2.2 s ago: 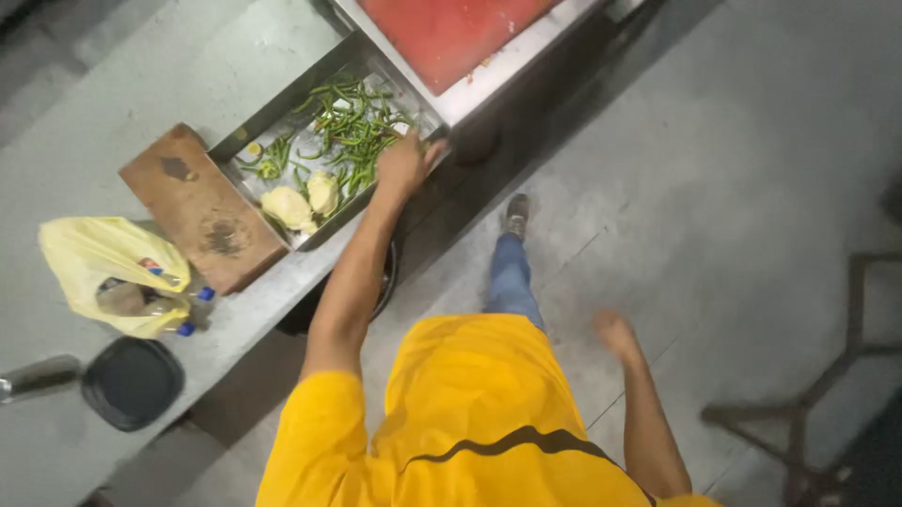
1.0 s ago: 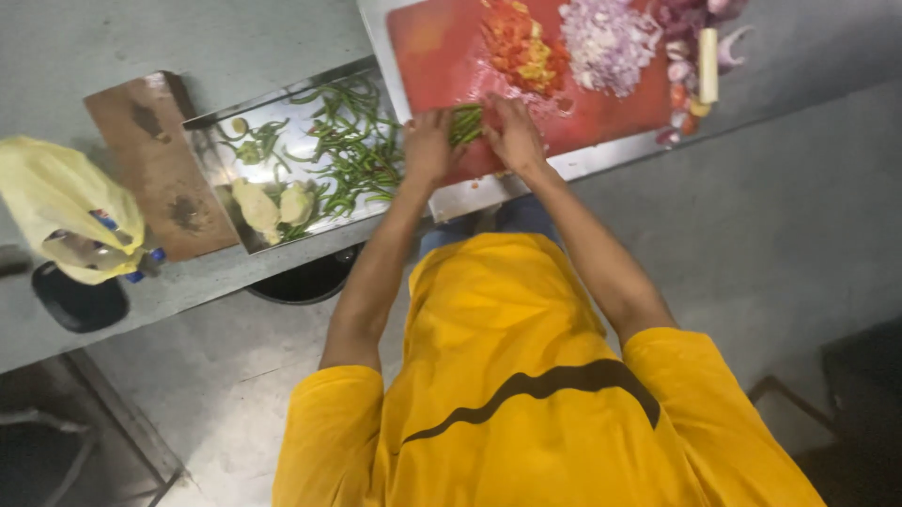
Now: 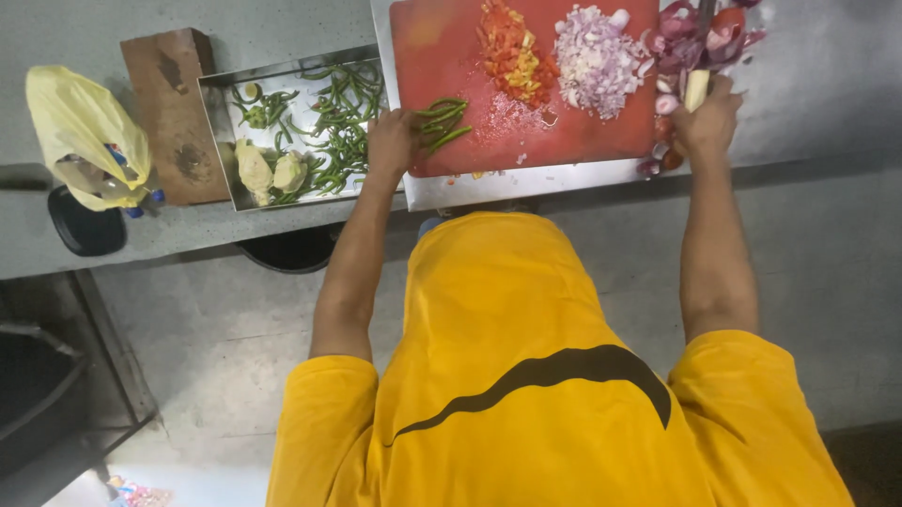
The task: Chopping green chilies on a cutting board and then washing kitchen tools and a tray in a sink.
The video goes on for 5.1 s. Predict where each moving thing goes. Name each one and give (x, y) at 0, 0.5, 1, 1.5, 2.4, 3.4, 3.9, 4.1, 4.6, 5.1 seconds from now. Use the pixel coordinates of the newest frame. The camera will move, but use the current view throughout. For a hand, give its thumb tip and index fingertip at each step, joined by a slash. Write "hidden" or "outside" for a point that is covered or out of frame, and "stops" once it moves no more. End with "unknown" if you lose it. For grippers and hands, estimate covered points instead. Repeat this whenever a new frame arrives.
knife with cream handle: (700, 59) (717, 109) (694, 137) (599, 147) (551, 139) (518, 162) (486, 167) (490, 168) stops
bunch of green chilies: (438, 125) (445, 137) (463, 135) (466, 145) (455, 153) (462, 143) stops
small bunch of green chilies: hidden (452, 113) (452, 113) (452, 113) (448, 90) stops
left hand: (423, 135)/(416, 123) (422, 143)/(412, 136) (468, 146)/(466, 126) (465, 153)/(469, 136) (446, 105)/(443, 109) (458, 148)/(461, 142) (467, 146)/(468, 142) (466, 148)/(466, 146) (462, 153)/(463, 149) (463, 156)/(469, 151)
right hand: (680, 108)/(716, 78) (695, 156)/(699, 149) (671, 188)/(675, 181) (588, 188)/(591, 187) (556, 185)/(555, 183) (520, 187)/(526, 189) (505, 186)/(510, 185) (504, 191)/(512, 186) (505, 194)/(508, 189) (504, 196)/(508, 194)

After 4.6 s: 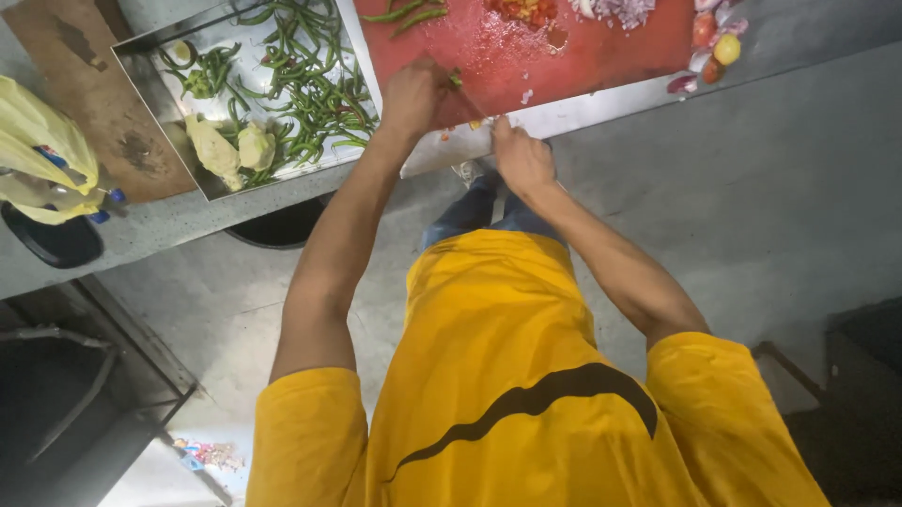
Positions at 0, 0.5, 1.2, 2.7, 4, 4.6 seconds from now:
knife with cream handle: (483, 115) (482, 114) (500, 137) (479, 126) (488, 151) (483, 138)
right hand: (502, 134)/(505, 126) (501, 136)/(505, 132) (518, 164)/(525, 163) (495, 146)/(504, 146) (504, 181)/(511, 179) (497, 162)/(505, 160)

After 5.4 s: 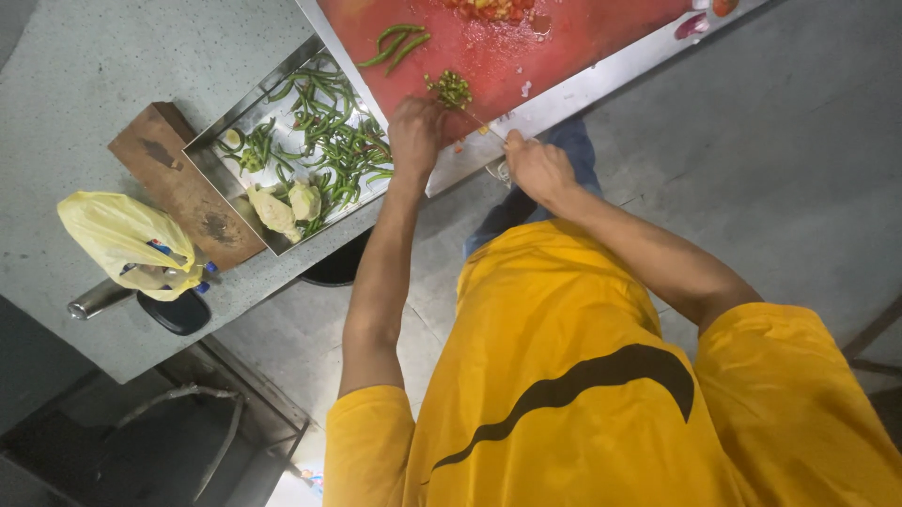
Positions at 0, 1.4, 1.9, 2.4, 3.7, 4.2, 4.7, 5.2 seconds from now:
right hand: (507, 147)/(518, 145) (524, 160)/(528, 155) (498, 149)/(506, 145) (493, 148)/(503, 154) (499, 150)/(506, 146) (504, 157)/(515, 155) (508, 161)/(516, 159) (497, 148)/(504, 144)

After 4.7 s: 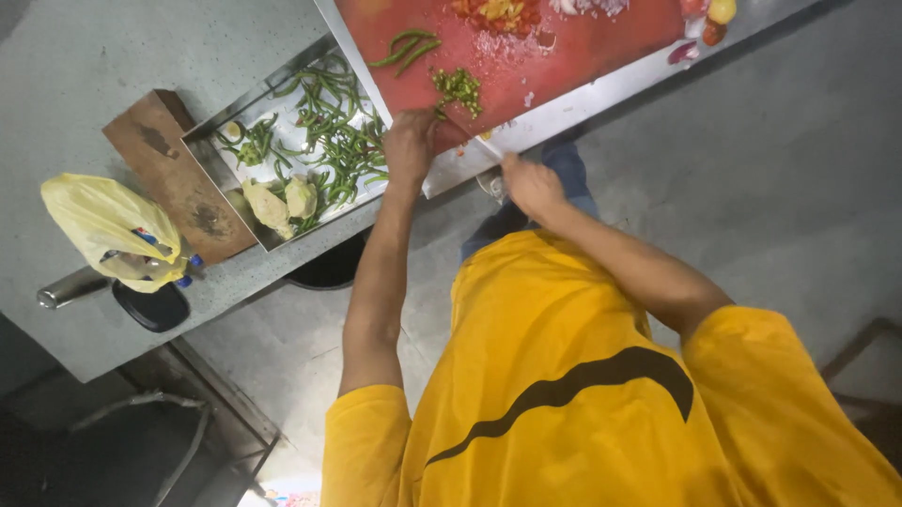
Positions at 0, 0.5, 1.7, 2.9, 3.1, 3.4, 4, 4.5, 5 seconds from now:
bunch of green chilies: (435, 115) (435, 118) (431, 123) (427, 122) (428, 120) (427, 119) (455, 96) stops
left hand: (435, 125)/(433, 114) (437, 125)/(433, 121) (432, 130)/(433, 122) (430, 125)/(430, 122) (427, 123)/(429, 118) (426, 122)/(428, 114) (424, 105)/(420, 91) (424, 43)/(418, 41) (420, 36)/(411, 33)
right hand: (506, 167)/(514, 166) (496, 155)/(502, 152) (487, 162)/(498, 159) (486, 164)/(497, 162) (504, 177)/(515, 172) (489, 169)/(499, 165) (509, 168)/(518, 166) (508, 171)/(518, 169) (499, 172)/(508, 168)

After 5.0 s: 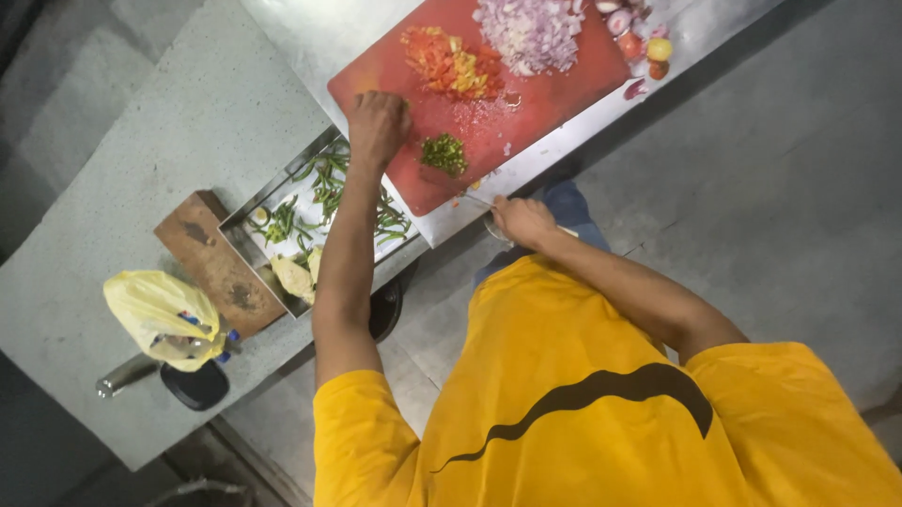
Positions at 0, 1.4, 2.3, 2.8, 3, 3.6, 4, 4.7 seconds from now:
knife with cream handle: (481, 201) (466, 188) (472, 195) (468, 193) (477, 198) (470, 199) (484, 206) (477, 189)
small bunch of green chilies: (396, 113) (425, 177) stops
left hand: (406, 108)/(398, 108) (429, 182)/(429, 180) (429, 178)/(428, 175) (430, 179)/(426, 177) (429, 179)/(425, 178) (426, 188)/(424, 179) (426, 188)/(424, 181) (434, 182)/(432, 176)
right hand: (494, 212)/(502, 207) (489, 200)/(487, 190) (490, 208)/(496, 210) (481, 207)/(490, 203) (498, 217)/(503, 212) (484, 210)/(492, 208) (511, 222)/(509, 208) (491, 205)/(502, 203)

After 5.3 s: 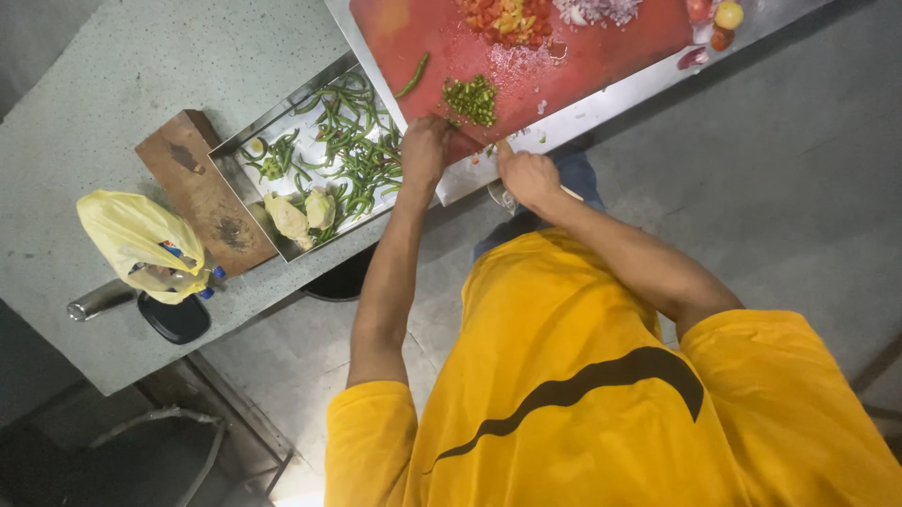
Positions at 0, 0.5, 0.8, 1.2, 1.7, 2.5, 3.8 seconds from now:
knife with cream handle: (488, 146) (488, 149) (495, 154) (510, 159) (493, 157) (501, 161) (507, 165)
left hand: (448, 134)/(449, 126) (452, 132)/(447, 129) (451, 133)/(449, 128) (450, 135)/(446, 130) (443, 139)/(441, 132) (443, 135)/(439, 131) (446, 141)/(435, 139)
right hand: (505, 159)/(510, 150) (507, 161)/(514, 159) (516, 169)/(523, 169) (528, 178)/(537, 175) (507, 172)/(517, 168) (521, 178)/(529, 175) (527, 185)/(537, 182)

